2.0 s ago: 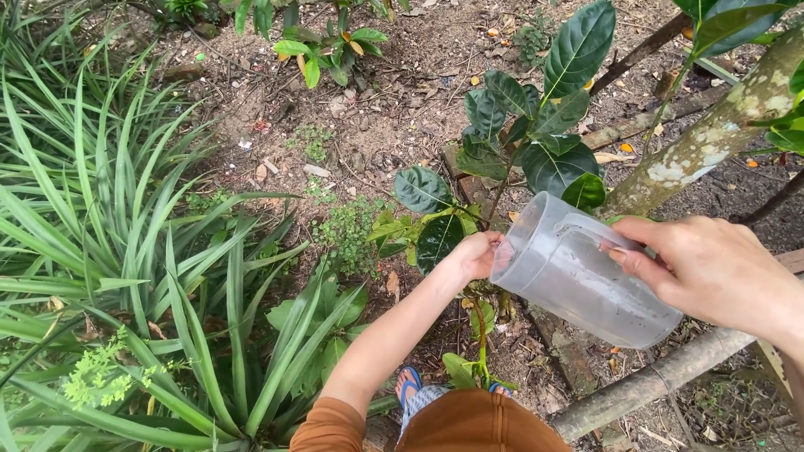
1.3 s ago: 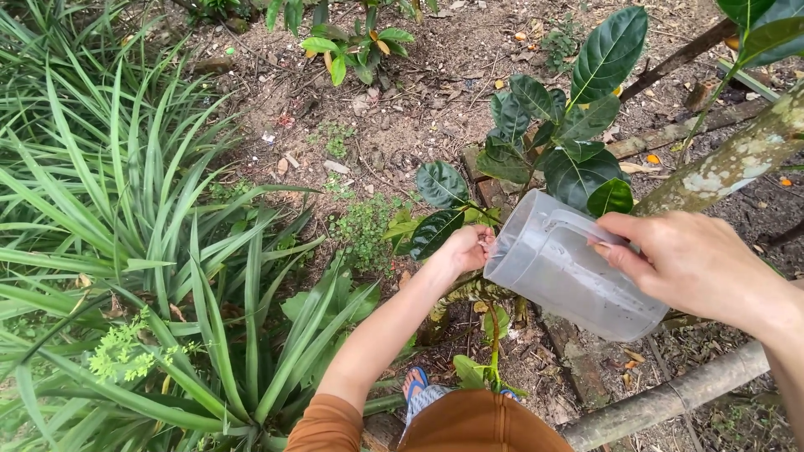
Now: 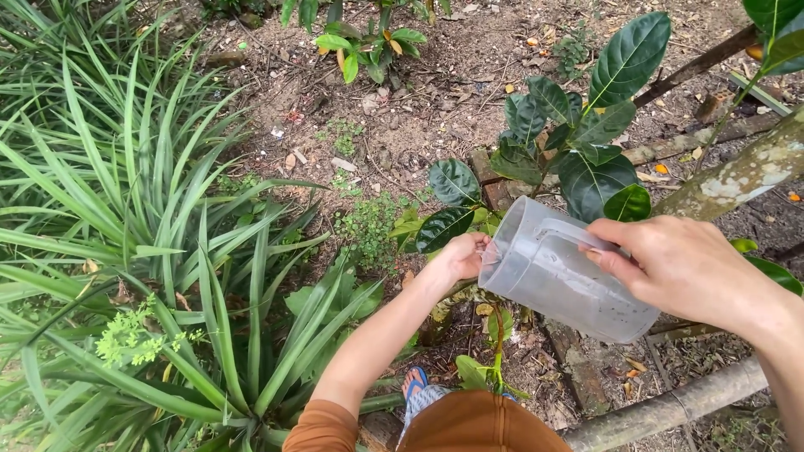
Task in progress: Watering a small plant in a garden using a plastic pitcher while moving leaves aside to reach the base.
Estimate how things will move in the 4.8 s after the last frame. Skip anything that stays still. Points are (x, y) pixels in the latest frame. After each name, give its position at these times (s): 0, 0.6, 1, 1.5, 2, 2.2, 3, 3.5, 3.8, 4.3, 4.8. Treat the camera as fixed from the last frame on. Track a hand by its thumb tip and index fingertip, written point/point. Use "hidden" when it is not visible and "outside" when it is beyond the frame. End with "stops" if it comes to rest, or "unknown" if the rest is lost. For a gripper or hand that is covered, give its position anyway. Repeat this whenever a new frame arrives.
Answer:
translucent plastic pitcher: (568, 271) (588, 279) (572, 275) (570, 273) (570, 265) (572, 265) (587, 275) (597, 278) (602, 286) (584, 278) (613, 285)
left hand: (485, 236)/(486, 240) (503, 241)/(506, 245) (489, 239)/(489, 244) (489, 241)/(490, 243) (483, 237)/(490, 238) (485, 238)/(492, 237) (502, 245)/(512, 245) (507, 244)/(515, 246) (506, 249)/(517, 249) (480, 241)/(491, 242) (513, 247)/(529, 247)
right hand: (597, 257)/(585, 240) (621, 263)/(609, 247) (601, 262)/(590, 246) (597, 260)/(587, 245) (596, 250)/(588, 235) (600, 249)/(591, 234) (609, 254)/(613, 256) (622, 257)/(622, 255) (623, 265)/(623, 262) (605, 261)/(599, 254) (635, 262)/(634, 258)

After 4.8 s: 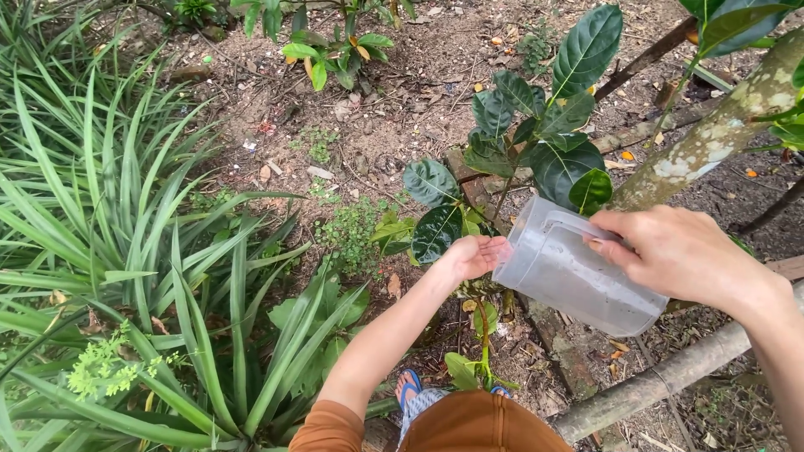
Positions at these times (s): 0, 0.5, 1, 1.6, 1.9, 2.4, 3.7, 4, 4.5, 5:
translucent plastic pitcher: (578, 267) (561, 263) (547, 261) (578, 271) (581, 274) (549, 267) (575, 269) (569, 270) (537, 266) (541, 254)
left hand: (487, 241)/(503, 240) (474, 237)/(487, 238) (466, 241)/(476, 240) (498, 246)/(507, 246) (498, 247)/(504, 248) (474, 243)/(477, 245) (500, 243)/(503, 246) (497, 249)/(501, 250) (480, 247)/(487, 250) (485, 242)/(495, 246)
right hand: (596, 244)/(596, 240) (579, 244)/(577, 243) (564, 243)/(563, 243) (594, 248)/(582, 237) (594, 253)/(581, 237) (558, 249)/(556, 245) (586, 248)/(575, 226) (577, 248)/(571, 232) (541, 245)/(554, 250) (543, 229)/(541, 221)

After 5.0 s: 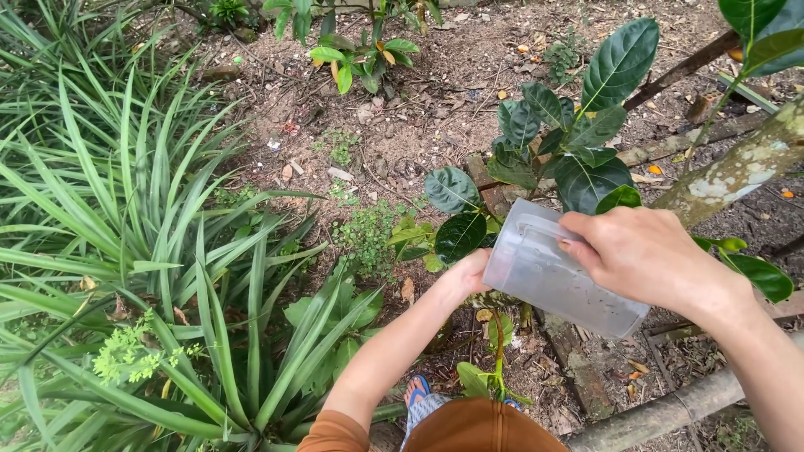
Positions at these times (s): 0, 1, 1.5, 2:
translucent plastic pitcher: (565, 270) (577, 274) (580, 268) (581, 284)
left hand: (505, 252)/(515, 257) (523, 259)/(532, 262) (526, 260)/(530, 261) (499, 261)/(515, 253)
right hand: (569, 244)/(568, 236) (573, 235)/(590, 242) (573, 227)/(587, 234) (617, 262)/(618, 262)

